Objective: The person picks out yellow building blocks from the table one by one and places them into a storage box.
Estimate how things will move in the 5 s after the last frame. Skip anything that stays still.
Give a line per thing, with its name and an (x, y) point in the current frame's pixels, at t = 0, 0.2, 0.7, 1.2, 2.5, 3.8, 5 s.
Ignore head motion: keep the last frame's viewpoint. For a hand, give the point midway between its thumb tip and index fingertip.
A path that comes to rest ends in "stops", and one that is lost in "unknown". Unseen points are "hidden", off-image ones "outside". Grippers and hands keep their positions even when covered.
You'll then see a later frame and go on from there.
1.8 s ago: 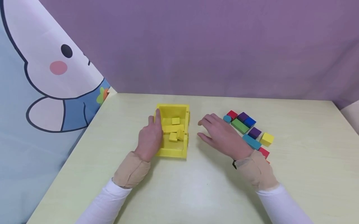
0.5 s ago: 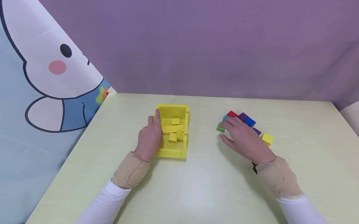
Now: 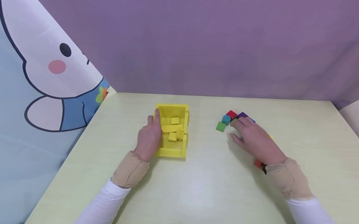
yellow cube block: hidden hidden hidden hidden (265, 136) (267, 132) (254, 128)
right hand: (230, 131) (234, 131) (244, 132) (254, 134) (258, 138) (260, 134) (248, 129)

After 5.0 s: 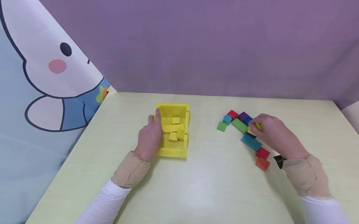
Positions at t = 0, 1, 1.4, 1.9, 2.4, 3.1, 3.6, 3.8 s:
yellow cube block: (255, 128) (237, 123) (232, 122) (226, 122) (221, 119) (207, 113) (198, 112) (194, 112)
right hand: (249, 129) (232, 123) (226, 124) (221, 125) (217, 122) (202, 116) (192, 114) (188, 114)

